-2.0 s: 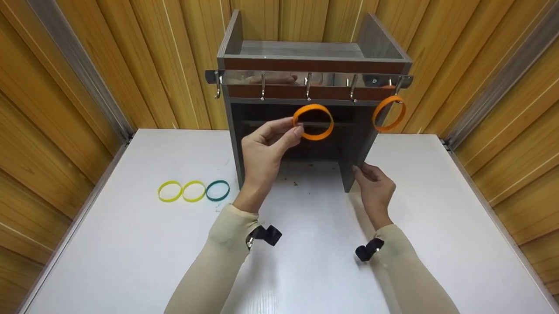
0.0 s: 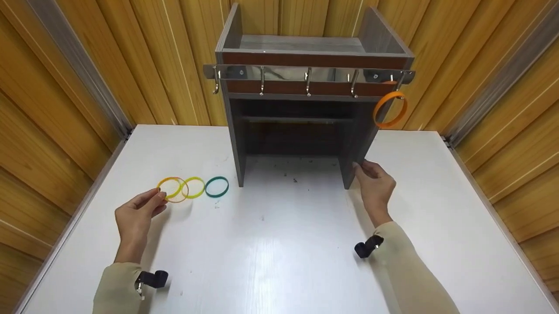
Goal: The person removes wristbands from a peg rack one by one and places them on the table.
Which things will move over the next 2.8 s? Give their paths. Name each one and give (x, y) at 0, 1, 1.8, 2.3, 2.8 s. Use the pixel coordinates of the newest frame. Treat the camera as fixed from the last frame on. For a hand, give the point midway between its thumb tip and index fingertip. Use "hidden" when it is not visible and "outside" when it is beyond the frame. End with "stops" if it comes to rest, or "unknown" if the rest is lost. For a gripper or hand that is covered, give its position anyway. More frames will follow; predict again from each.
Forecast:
orange wristband: (173, 189) (162, 208) stops
left hand: (166, 194) (155, 214) (159, 205) (187, 185) (234, 167)

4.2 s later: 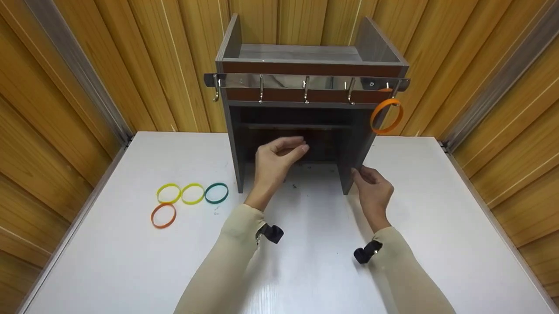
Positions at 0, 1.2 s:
left hand: (310, 147) (352, 129)

